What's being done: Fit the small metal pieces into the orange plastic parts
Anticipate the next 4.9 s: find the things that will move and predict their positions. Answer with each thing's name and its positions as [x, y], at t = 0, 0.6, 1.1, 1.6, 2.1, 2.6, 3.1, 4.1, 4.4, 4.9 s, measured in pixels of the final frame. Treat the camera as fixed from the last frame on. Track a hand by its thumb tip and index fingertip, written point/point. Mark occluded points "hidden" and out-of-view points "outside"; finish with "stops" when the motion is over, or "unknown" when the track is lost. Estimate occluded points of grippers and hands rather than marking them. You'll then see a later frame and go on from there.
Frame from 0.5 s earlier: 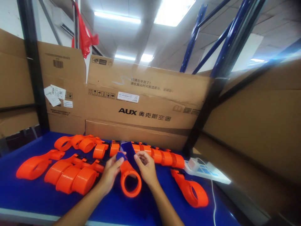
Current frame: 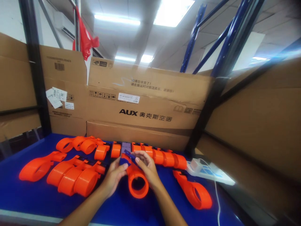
orange plastic tape dispenser: [135, 178] [134, 171] [132, 170] [131, 168] [121, 157] [119, 156] [118, 156] [126, 156] [94, 134] [88, 139]
dark blue plastic plate: [130, 156] [132, 156] [131, 156] [133, 158] [131, 162] [130, 163] [129, 163] [136, 148] [111, 132] hidden
left hand: [127, 163]/[128, 156] [124, 158]/[122, 154] [123, 158]/[121, 153] [124, 159]/[120, 149] [122, 159]/[118, 147] [121, 158]/[116, 150] [120, 157]/[117, 149] [130, 170]/[130, 159] [103, 146]/[103, 140] [94, 140]/[87, 146]
right hand: [136, 158]/[135, 153] [138, 160]/[137, 155] [137, 161]/[136, 156] [135, 163]/[135, 153] [131, 171]/[134, 154] [130, 171]/[132, 155] [130, 170]/[134, 152] [139, 156]/[133, 150] [139, 156]/[135, 151] [137, 158]/[132, 160]

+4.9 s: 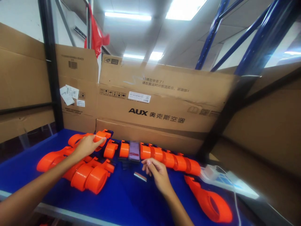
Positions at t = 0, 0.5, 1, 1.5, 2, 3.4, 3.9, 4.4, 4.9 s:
orange plastic tape dispenser: [101, 138] [102, 143] [103, 147] stops
orange plastic tape dispenser: [98, 143] [97, 142] [96, 142] [95, 133] [136, 156] [124, 166] [126, 167] [128, 170] [131, 174]
right hand: [147, 160]/[142, 161] [148, 160]/[142, 162] [147, 159]/[142, 162] [147, 158]/[142, 162] [152, 156]/[148, 147] [143, 175]/[141, 175] [143, 176]/[141, 175] stops

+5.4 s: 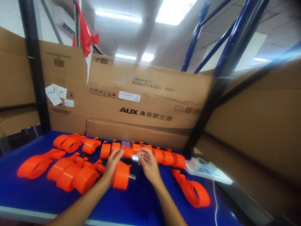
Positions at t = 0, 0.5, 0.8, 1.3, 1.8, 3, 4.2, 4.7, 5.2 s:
orange plastic tape dispenser: [122, 171] [125, 173] [125, 172] [126, 173] [124, 173] [127, 174] [128, 176] [123, 174] [118, 171]
small metal blade: [135, 158] [139, 151] [138, 151] [139, 153] [138, 154] [137, 151] [131, 151] [129, 149] [126, 148]
left hand: [123, 150]/[123, 150] [125, 152]/[125, 152] [125, 152]/[125, 151] [125, 153]/[125, 152] [126, 152]/[127, 153] [126, 153]/[127, 152] [128, 155]/[127, 155] unknown
right hand: [139, 155]/[141, 150] [142, 153]/[145, 146] [142, 153]/[143, 147] [142, 154]/[142, 150] [142, 153]/[141, 150] [143, 152]/[143, 149] [137, 158]/[133, 155] [140, 163]/[136, 164] [131, 166]/[126, 163]

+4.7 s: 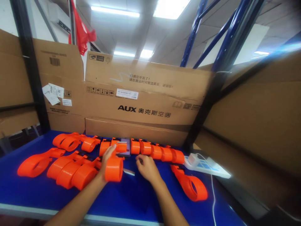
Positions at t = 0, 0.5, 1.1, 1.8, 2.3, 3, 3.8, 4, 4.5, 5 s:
orange plastic tape dispenser: [122, 170] [117, 167] [121, 171] [126, 174] [126, 177] [124, 176] stops
dark metal clip: hidden hidden hidden [132, 150] [130, 151] [127, 151] stops
right hand: [139, 160]/[135, 161] [130, 163]/[125, 160] [134, 164]/[129, 161] [137, 154]/[135, 146] [134, 156]/[131, 150] [140, 165]/[141, 162] [136, 153]/[133, 148] [136, 153]/[132, 148] [135, 155]/[131, 146] [133, 157]/[129, 148]

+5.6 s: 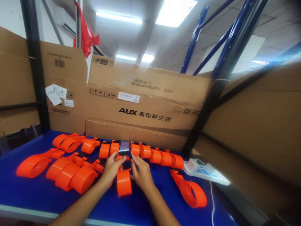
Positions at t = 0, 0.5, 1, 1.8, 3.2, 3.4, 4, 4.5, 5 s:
orange plastic tape dispenser: [124, 178] [125, 177] [123, 180] [123, 186] [118, 173] [120, 173] [123, 176] [127, 172] [133, 166]
dark blue plastic plate: hidden hidden hidden hidden hidden [138, 165] [129, 156] [133, 152] [132, 153]
left hand: [126, 156]/[124, 154] [126, 156]/[124, 153] [128, 159]/[126, 153] [131, 162]/[132, 154] [116, 148]/[124, 151] [117, 148]/[125, 153] [122, 150]/[125, 151] [122, 151]/[123, 148] [123, 153]/[122, 149]
right hand: [132, 161]/[128, 153] [132, 161]/[129, 154] [136, 156]/[134, 149] [135, 158]/[134, 152] [126, 176]/[130, 179] [133, 162]/[134, 167] [132, 158]/[133, 161] [138, 156]/[137, 152] [137, 158]/[137, 152]

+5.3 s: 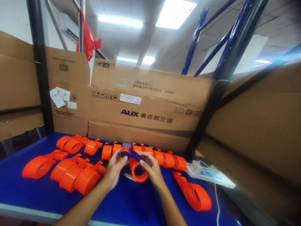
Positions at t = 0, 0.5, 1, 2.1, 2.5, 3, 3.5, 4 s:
orange plastic tape dispenser: [136, 168] [131, 162] [124, 157] [138, 166] [148, 155] [152, 169] stops
orange plastic tape dispenser: [194, 193] [194, 193] [194, 193] [194, 193] [194, 193] [194, 193] [185, 191] [183, 187]
dark blue plastic plate: [135, 154] [140, 161] [135, 163] [133, 155] [140, 156] hidden hidden hidden
dark metal clip: hidden hidden hidden [124, 151] [131, 155] [138, 169] stops
left hand: [127, 156]/[125, 149] [128, 160]/[127, 147] [128, 158]/[124, 149] [127, 154]/[126, 154] [128, 154]/[129, 158] [126, 155]/[127, 155] [129, 158]/[130, 158] [131, 161]/[131, 163]
right hand: [140, 160]/[139, 153] [137, 168]/[139, 152] [134, 169]/[136, 153] [152, 156]/[142, 150] [155, 154]/[155, 147] [156, 160]/[161, 158] [175, 166]/[180, 163] [182, 178]/[184, 176]

